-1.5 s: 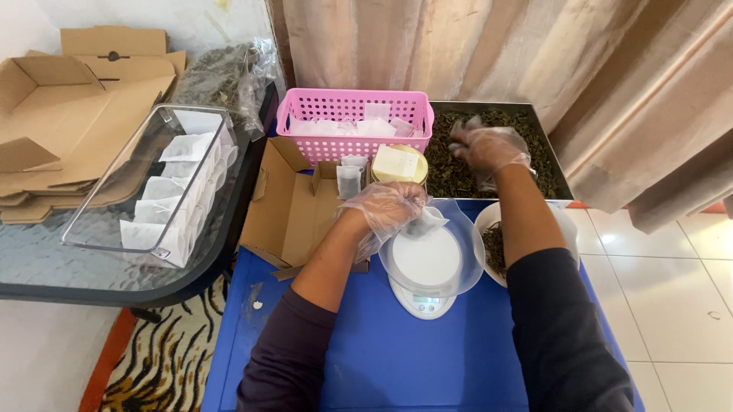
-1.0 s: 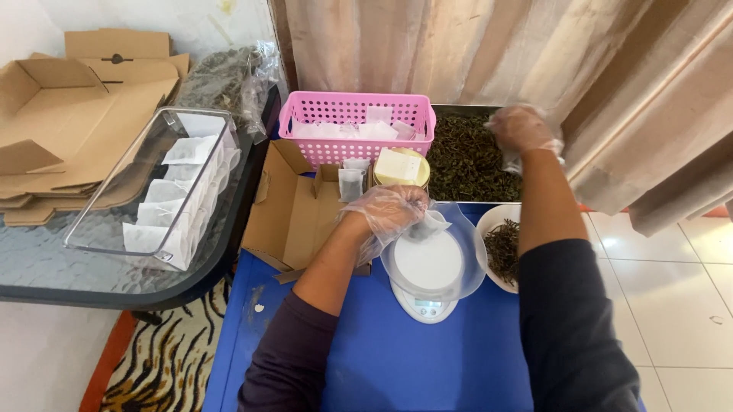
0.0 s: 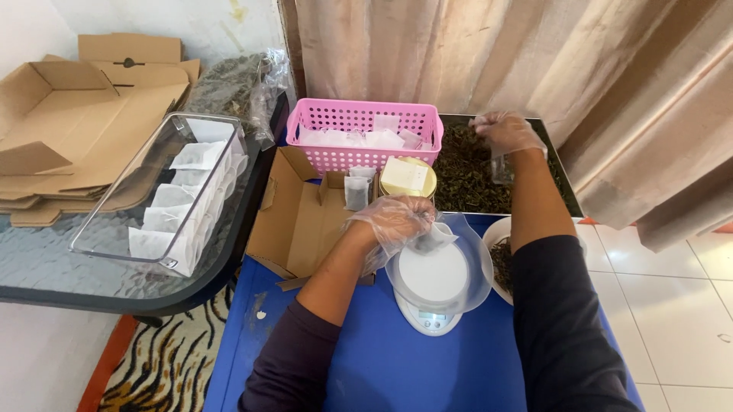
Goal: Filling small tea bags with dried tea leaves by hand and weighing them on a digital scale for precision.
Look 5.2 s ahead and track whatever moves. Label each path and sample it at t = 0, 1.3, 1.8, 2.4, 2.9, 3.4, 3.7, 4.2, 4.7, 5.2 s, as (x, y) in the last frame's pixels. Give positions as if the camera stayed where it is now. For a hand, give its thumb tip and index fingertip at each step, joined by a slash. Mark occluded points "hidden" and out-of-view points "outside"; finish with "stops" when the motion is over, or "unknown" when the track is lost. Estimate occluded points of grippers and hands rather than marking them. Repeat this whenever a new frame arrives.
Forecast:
right hand: (472, 131)/(470, 124) (530, 249)/(520, 235) (522, 249)/(513, 240) (523, 195)/(527, 197) (513, 188)/(512, 185) (511, 192)/(510, 183) (532, 182)/(525, 177) (475, 181)/(479, 181) (459, 217)/(451, 208) (469, 210)/(465, 207)

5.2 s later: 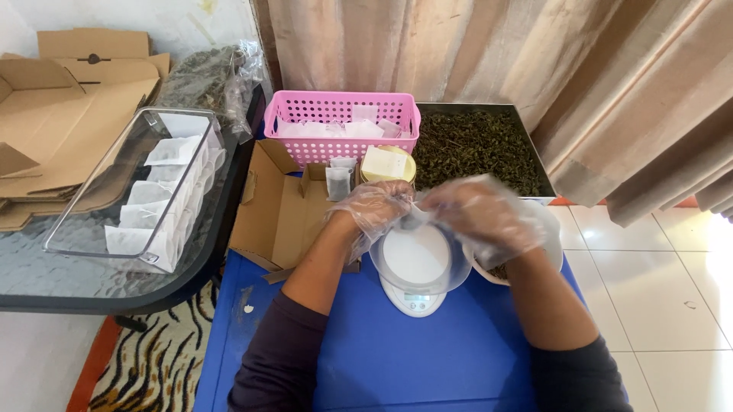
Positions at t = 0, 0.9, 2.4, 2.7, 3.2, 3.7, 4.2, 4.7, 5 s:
left hand: (417, 201)/(414, 201) (412, 200)/(414, 205) (415, 206)/(415, 208) (415, 205)/(415, 207) (417, 207)/(414, 208) (410, 206)/(410, 210) (412, 208)/(412, 210) (405, 211)/(412, 213) (403, 212)/(411, 212)
right hand: (445, 190)/(441, 188) (488, 172)/(491, 167) (473, 139)/(474, 134) (504, 217)/(497, 207) (484, 154)/(492, 151) (467, 137)/(466, 137) (466, 119)/(465, 117) (491, 163)/(491, 176) (517, 197)/(513, 195)

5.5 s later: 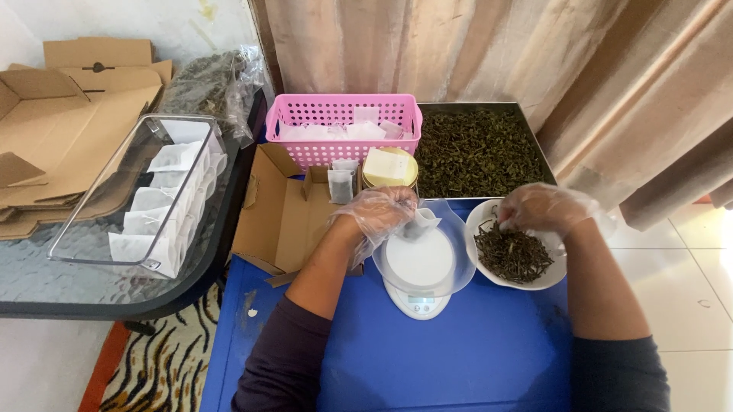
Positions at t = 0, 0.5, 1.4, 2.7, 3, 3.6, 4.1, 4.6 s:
left hand: (405, 213)/(414, 216) (409, 213)/(414, 214) (415, 209)/(413, 212) (403, 212)/(415, 214) (408, 209)/(415, 212) (416, 204)/(417, 208) stops
right hand: (504, 226)/(502, 228) (505, 179)/(502, 179) (471, 181)/(470, 177) (511, 205)/(509, 211) (499, 172)/(506, 172) (477, 135)/(475, 128) (466, 169)/(459, 157) (490, 151)/(488, 146)

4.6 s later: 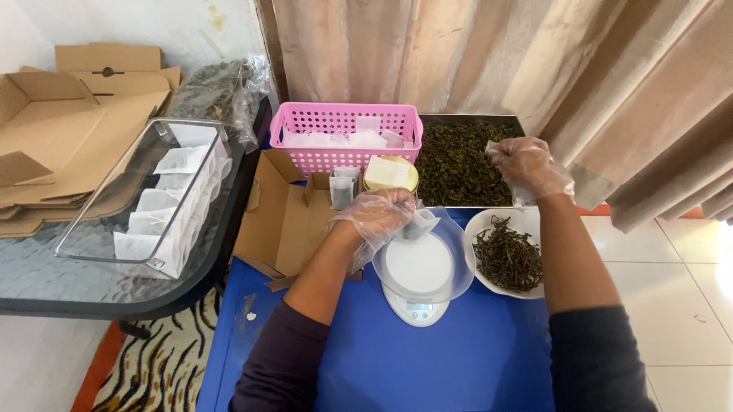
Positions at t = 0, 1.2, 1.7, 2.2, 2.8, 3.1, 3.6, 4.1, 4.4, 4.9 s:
right hand: (488, 161)/(486, 156) (437, 212)/(427, 203) (429, 215)/(421, 214) (446, 201)/(438, 205) (513, 206)/(508, 177) (506, 164)/(509, 163) (498, 166)/(498, 157) (495, 168)/(490, 162) (492, 161)/(490, 160) (452, 205)/(445, 199)

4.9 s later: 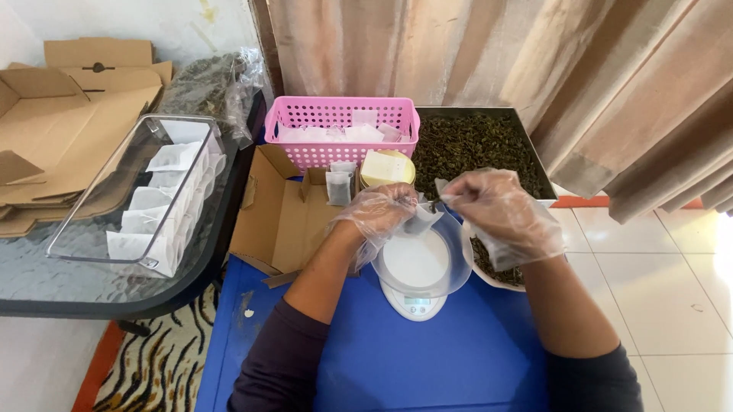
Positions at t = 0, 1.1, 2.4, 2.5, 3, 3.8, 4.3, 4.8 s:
white tea bag with tea leaves: (420, 220) (424, 220) (428, 219) (422, 216) (329, 187) (338, 198) (344, 197) (344, 195)
left hand: (418, 205)/(416, 204) (420, 207)/(421, 203) (426, 202)/(425, 205) (424, 202)/(423, 206) (325, 190)/(315, 192) (322, 204)/(313, 196) (321, 202)/(321, 202) (320, 201)/(325, 204)
right hand: (449, 199)/(442, 194) (432, 208)/(426, 205) (430, 209)/(428, 211) (421, 210)/(424, 208) (439, 181)/(450, 183) (438, 181)/(446, 182) (438, 187)/(447, 186) (436, 189)/(444, 188)

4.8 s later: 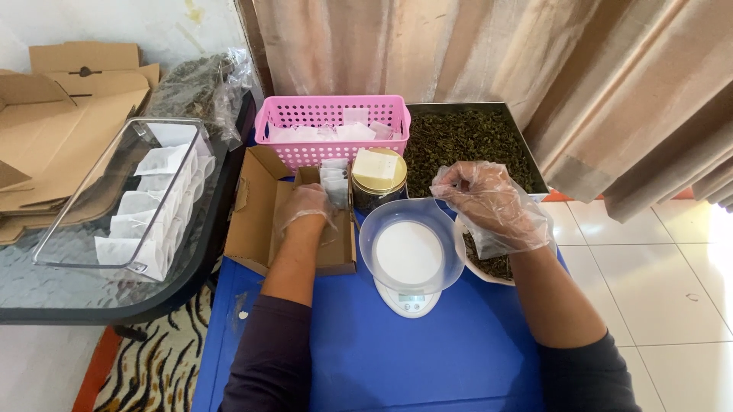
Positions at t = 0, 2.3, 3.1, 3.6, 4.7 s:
empty white tea bag: (374, 165) (399, 208) (400, 224) (400, 222) (398, 205)
left hand: (312, 200)/(318, 202) (392, 191)/(389, 190) (401, 201)/(398, 200) (400, 206)/(400, 206) (400, 190)/(397, 190)
right hand: (426, 185)/(434, 184) (411, 196)/(404, 198) (425, 204)/(413, 207) (413, 207)/(407, 203) (402, 202)/(399, 192)

